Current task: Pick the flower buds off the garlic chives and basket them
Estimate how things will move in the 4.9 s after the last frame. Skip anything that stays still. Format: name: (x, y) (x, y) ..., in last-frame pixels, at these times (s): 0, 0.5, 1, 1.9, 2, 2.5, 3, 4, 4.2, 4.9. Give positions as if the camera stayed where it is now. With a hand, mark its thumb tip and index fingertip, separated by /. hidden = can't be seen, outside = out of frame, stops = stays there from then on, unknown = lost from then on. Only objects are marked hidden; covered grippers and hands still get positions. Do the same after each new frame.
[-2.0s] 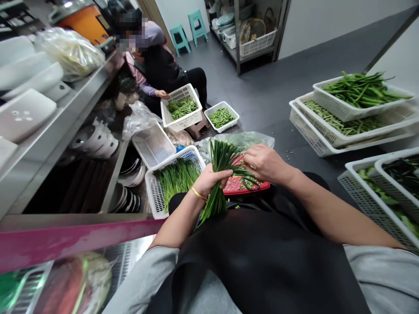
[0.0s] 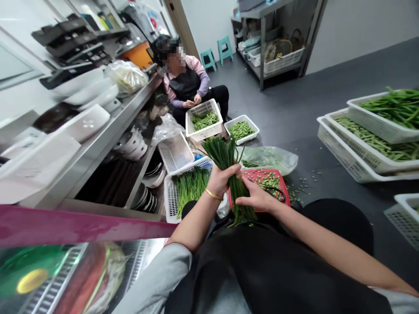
bunch of trimmed garlic chives: (233, 179) (233, 186) (231, 189) (234, 189) (240, 189) (232, 198) (236, 195) (236, 172) (238, 170) (243, 172)
left hand: (243, 165)/(236, 166) (247, 181)/(242, 184) (249, 191)/(245, 192) (255, 187)/(246, 196) (254, 192)/(253, 192) (252, 201)/(253, 193) (251, 193)/(253, 195) (237, 137)/(232, 149) (241, 143)/(236, 152) (243, 160)/(249, 155)
right hand: (233, 198)/(230, 178) (240, 202)/(240, 191) (262, 163)/(259, 165) (267, 166)/(271, 172) (267, 163)/(272, 171) (277, 216)/(266, 206) (285, 177)/(285, 182) (258, 177)/(235, 183) (241, 182)/(241, 179) (241, 182)/(243, 177)

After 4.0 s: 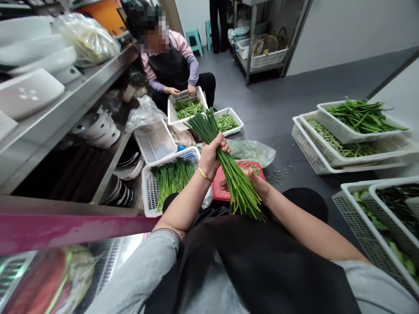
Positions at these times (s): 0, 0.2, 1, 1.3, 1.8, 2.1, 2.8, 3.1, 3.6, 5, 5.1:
bunch of trimmed garlic chives: (226, 163) (227, 161) (232, 163) (230, 162) (154, 133) (174, 152) (195, 172) (197, 166) hidden hidden hidden
clear plastic bag of chives: (249, 153) (249, 153) (249, 153) (249, 153) (249, 153) (249, 153) (249, 153) (239, 143) (242, 137) (243, 145) (242, 145)
left hand: (228, 126)/(222, 140) (231, 133)/(225, 143) (233, 151)/(238, 147) (234, 160)/(240, 152) (164, 132)/(160, 132) unknown
right hand: (247, 169)/(222, 175) (229, 173)/(228, 171) (229, 173)/(230, 169) (225, 173)/(221, 170) (240, 161)/(239, 164) (236, 168)/(238, 171) (234, 169)/(231, 171) (254, 154)/(253, 157) (249, 133)/(251, 129) (252, 163)/(251, 163) (250, 163)/(248, 163)

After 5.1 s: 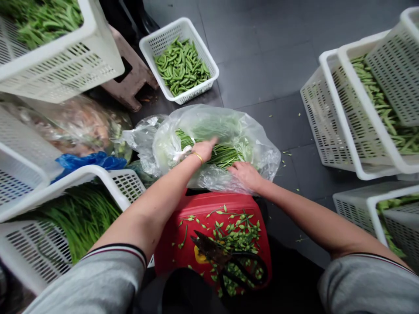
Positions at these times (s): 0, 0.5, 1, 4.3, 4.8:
bunch of garlic chives with buds: hidden hidden hidden (229, 160) (219, 154)
clear plastic bag of chives: (217, 147) (213, 148) (212, 150) hidden (209, 144)
left hand: (211, 151)/(215, 140) (213, 144)/(216, 148) (239, 187)/(235, 174) unknown
right hand: (233, 175)/(230, 171) (232, 186)/(232, 186) (239, 173)/(236, 176) (228, 159)/(226, 158) (215, 159)/(213, 155)

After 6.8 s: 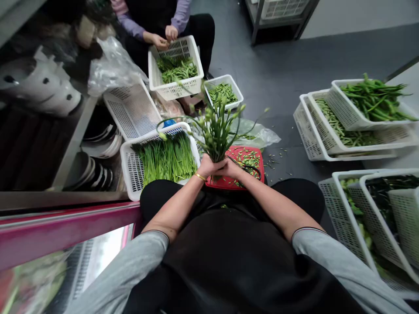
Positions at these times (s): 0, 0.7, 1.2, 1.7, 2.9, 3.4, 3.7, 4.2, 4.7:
bunch of garlic chives with buds: (216, 144) (210, 132) (222, 115) (213, 151) (212, 128) (223, 154) (222, 152) (220, 145) (241, 156)
left hand: (228, 160)/(222, 157) (228, 149)/(224, 142) (237, 148)/(226, 137) (222, 160)/(218, 158) (226, 156)/(221, 152) (227, 162)/(222, 161) unknown
right hand: (209, 174)/(209, 163) (220, 163)/(212, 164) (210, 160)/(211, 148) (209, 170)/(207, 160) (226, 171)/(225, 155) unknown

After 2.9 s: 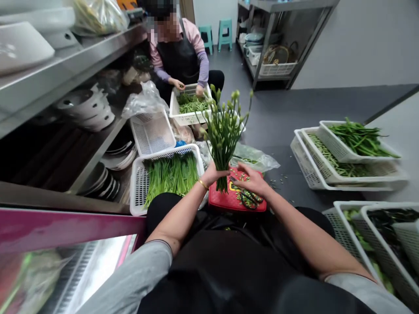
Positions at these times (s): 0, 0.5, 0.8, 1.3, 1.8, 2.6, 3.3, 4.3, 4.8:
bunch of garlic chives with buds: (223, 150) (229, 174) (230, 171) (230, 162) (248, 167) (235, 170) (235, 176) (239, 177) (247, 184)
left hand: (233, 174)/(229, 170) (233, 181)/(228, 180) unknown

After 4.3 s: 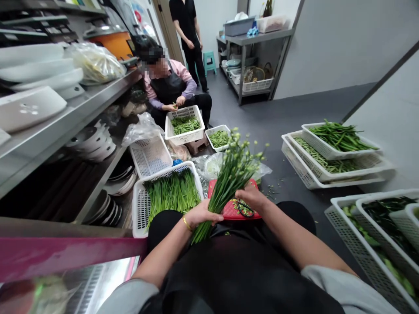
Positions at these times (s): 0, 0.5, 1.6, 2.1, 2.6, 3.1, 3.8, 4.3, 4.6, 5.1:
bunch of garlic chives with buds: (224, 188) (229, 193) (217, 194) (220, 195) (220, 196) (209, 191) (213, 188) (212, 191) (215, 193) (215, 195)
left hand: (225, 221)/(216, 219) (224, 233)/(218, 224) (220, 225)/(211, 222) (221, 230)/(213, 222) (218, 233)/(211, 227) (214, 217)/(208, 219) (207, 230)/(216, 219) (217, 218)/(212, 216) (218, 220)/(214, 218) (217, 219)/(224, 211)
right hand: (232, 195)/(228, 186) (242, 163)/(242, 162) (241, 177)/(247, 170) (239, 174)/(248, 177) (243, 168)/(252, 173) (240, 186)/(245, 190) (196, 199)/(201, 201) (236, 168)/(236, 166) (230, 172)/(230, 168) (234, 169)/(238, 173)

